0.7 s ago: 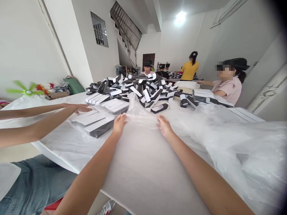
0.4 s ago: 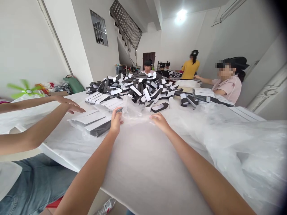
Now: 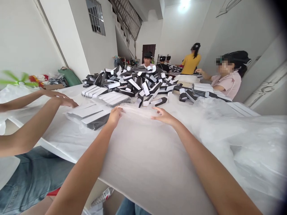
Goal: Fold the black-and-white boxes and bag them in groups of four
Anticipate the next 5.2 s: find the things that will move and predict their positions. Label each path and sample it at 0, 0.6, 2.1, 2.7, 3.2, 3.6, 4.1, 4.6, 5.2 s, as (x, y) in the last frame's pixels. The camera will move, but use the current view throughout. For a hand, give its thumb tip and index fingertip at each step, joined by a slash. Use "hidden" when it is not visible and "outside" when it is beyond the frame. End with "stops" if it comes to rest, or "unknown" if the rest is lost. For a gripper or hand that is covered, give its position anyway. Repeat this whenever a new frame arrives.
clear plastic bag: (138, 112) (143, 118) hidden hidden hidden (139, 127) (149, 135) (129, 134) (142, 147)
bunch of black-and-white boxes: (150, 90) (150, 90) (140, 93) (148, 88) (150, 92) (151, 96) (147, 103) stops
left hand: (125, 109)/(125, 110) (126, 116)/(128, 112) (82, 107)/(87, 111) (84, 97)/(91, 97) unknown
right hand: (154, 114)/(155, 111) (159, 112)/(157, 109) (134, 87)/(135, 85) (142, 84)/(144, 76) (150, 88)/(148, 84) (148, 88)/(148, 81) (147, 116)/(144, 112) (140, 142)/(138, 136) (148, 155)/(142, 141)

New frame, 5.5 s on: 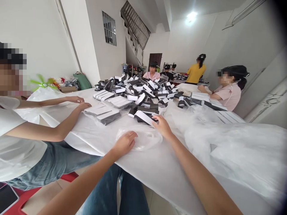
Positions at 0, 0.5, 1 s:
left hand: (133, 140)/(139, 139) (133, 147)/(141, 145) (136, 106)/(139, 108)
right hand: (153, 121)/(152, 118) (155, 123)/(153, 119) (158, 117)/(156, 116)

